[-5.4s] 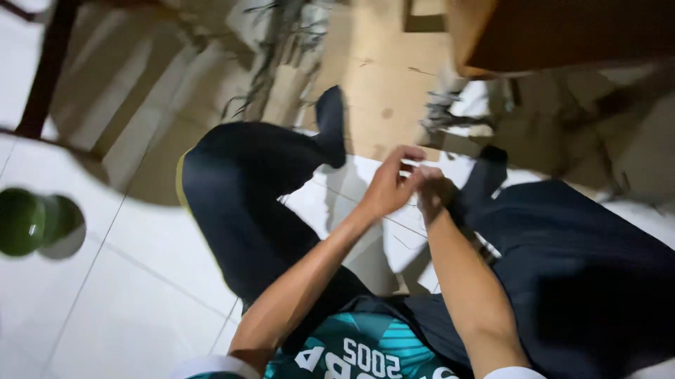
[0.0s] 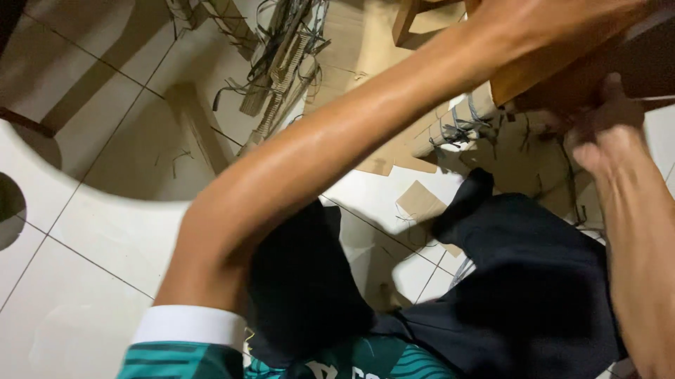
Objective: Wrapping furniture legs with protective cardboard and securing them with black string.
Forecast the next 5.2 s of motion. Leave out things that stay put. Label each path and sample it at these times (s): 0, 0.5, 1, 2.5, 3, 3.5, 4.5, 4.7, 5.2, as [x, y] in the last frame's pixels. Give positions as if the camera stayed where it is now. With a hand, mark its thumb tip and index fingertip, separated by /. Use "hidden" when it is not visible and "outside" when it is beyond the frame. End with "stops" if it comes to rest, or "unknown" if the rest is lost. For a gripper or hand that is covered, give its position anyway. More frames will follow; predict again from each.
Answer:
tangled bundle of black string: hidden [378, 97] [388, 127] [332, 178] [369, 187] [372, 155] [436, 169] [418, 160] [428, 158]
short piece of black string: hidden hidden hidden hidden hidden hidden hidden [389, 181] [459, 254]

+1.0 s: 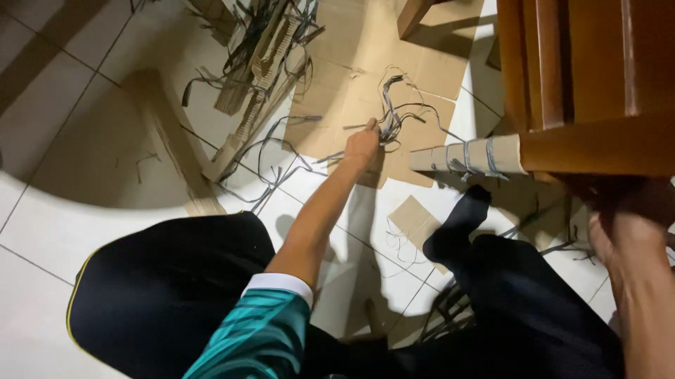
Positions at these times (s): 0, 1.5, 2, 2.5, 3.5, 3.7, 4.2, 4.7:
tangled bundle of black string: [388, 121] [329, 200] [370, 211] [373, 165] [450, 196] [429, 181] [440, 179] [449, 163]
short piece of black string: hidden hidden hidden hidden hidden [385, 180] [446, 245] [419, 206]
left hand: [371, 136]/[373, 128] [312, 172]/[302, 167] [338, 176]/[330, 168] [338, 134]/[323, 136] [366, 179]/[358, 179] [360, 167]/[349, 168] [382, 168]/[394, 147] [423, 163]/[429, 160]

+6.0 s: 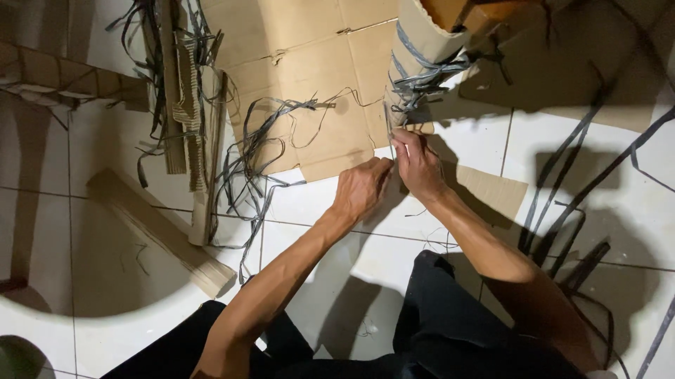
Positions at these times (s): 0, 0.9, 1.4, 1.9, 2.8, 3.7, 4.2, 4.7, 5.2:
short piece of black string: [389, 137] [380, 149] [397, 139] [401, 132] [396, 109] [394, 115] [378, 115] stops
left hand: [387, 172]/[387, 167] [366, 140]/[363, 141] [386, 140]/[384, 119] [383, 142]/[380, 145] [377, 97]/[379, 103] [370, 96]/[375, 99] [361, 116]/[369, 118] [361, 115]/[367, 119] [356, 108]/[355, 108]
right hand: [394, 144]/[395, 132] [397, 146]/[392, 137] [399, 143]/[396, 135] [416, 144]/[411, 136] [433, 79]/[420, 79] [445, 98]/[449, 90] [388, 136]/[388, 122] [384, 134]/[384, 121] [415, 127]/[415, 126]

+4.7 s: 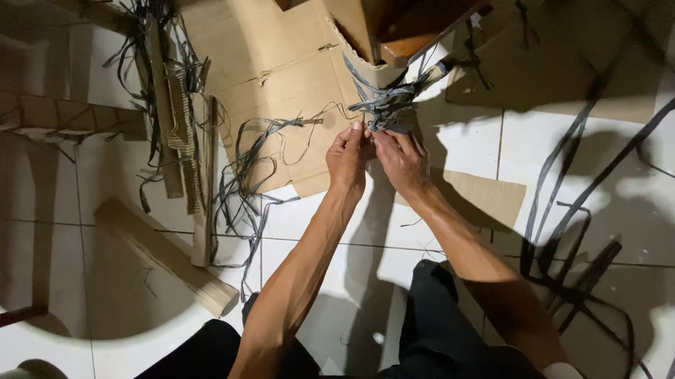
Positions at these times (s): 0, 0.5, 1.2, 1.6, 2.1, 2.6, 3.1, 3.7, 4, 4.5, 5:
short piece of black string: [368, 127] [372, 125] [373, 120] [375, 122] [378, 131] [377, 133] [384, 132] [386, 134] [388, 131] [392, 124] [386, 119]
left hand: [355, 125]/[361, 128] [350, 118]/[349, 117] [344, 117]/[347, 116] [331, 90]/[337, 96] [365, 141]/[362, 142] [383, 146]/[380, 144] [373, 152]/[384, 129] [376, 136]/[373, 135] [380, 129]/[376, 133] [364, 125]/[368, 124] [330, 121]/[331, 123]
right hand: [378, 143]/[376, 130] [410, 133]/[410, 132] [425, 124]/[429, 117] [423, 133]/[426, 129] [397, 150]/[393, 145] [391, 143]/[385, 129] [390, 142]/[390, 140] [399, 138]/[401, 138] [397, 141]/[398, 139] [423, 133]/[424, 131] [431, 122]/[432, 113]

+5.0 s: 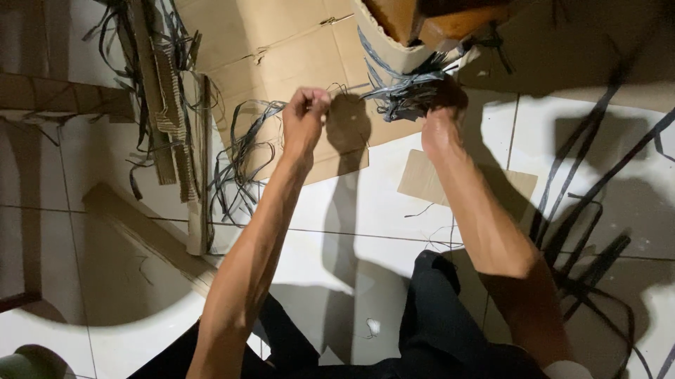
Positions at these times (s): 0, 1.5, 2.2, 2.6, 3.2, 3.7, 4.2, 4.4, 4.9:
short piece of black string: [388, 99] [390, 132] [385, 120] [396, 119] [392, 117] [391, 121] [391, 124] [386, 123] [386, 120]
left hand: [327, 101]/[328, 104] [386, 150]/[386, 139] [382, 131]/[382, 128] [394, 111]/[389, 114] [385, 111]/[389, 117] [383, 125]/[383, 130] [386, 132]/[386, 137] [376, 125]/[376, 133] [379, 126]/[373, 134]
right hand: [436, 103]/[438, 92] [397, 126]/[395, 117] [398, 135]/[387, 116] [397, 139]/[397, 133] [397, 129]/[397, 123] [398, 123]/[402, 118] [402, 126]/[404, 120] [394, 132]/[396, 126] [393, 118]/[400, 117]

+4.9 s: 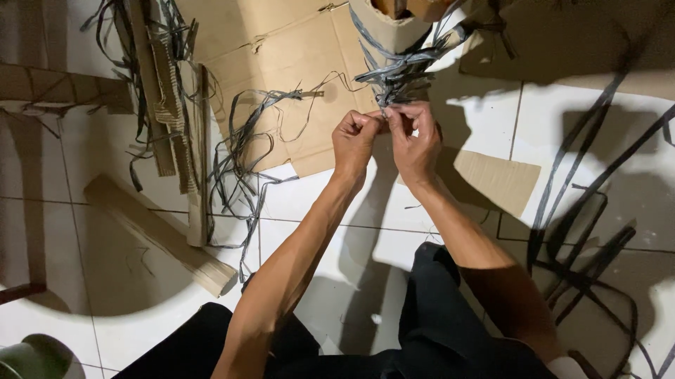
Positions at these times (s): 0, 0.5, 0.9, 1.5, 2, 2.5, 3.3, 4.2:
short piece of black string: [383, 113] [384, 113] [388, 113] [394, 108] [393, 105] [396, 105] [391, 109] [385, 108]
left hand: [376, 118]/[370, 128] [379, 120]/[371, 127] [382, 118]/[374, 125] [376, 108]/[369, 111] [377, 111]/[372, 103] [382, 115]/[377, 106] [388, 107]/[387, 119] [381, 112]/[379, 112]
right hand: [390, 111]/[397, 109] [398, 118]/[393, 106] [396, 117]/[396, 109] [413, 114]/[412, 112] [412, 111]/[414, 109] [410, 113]/[408, 114] [390, 121]/[389, 122] [396, 112]/[390, 111]

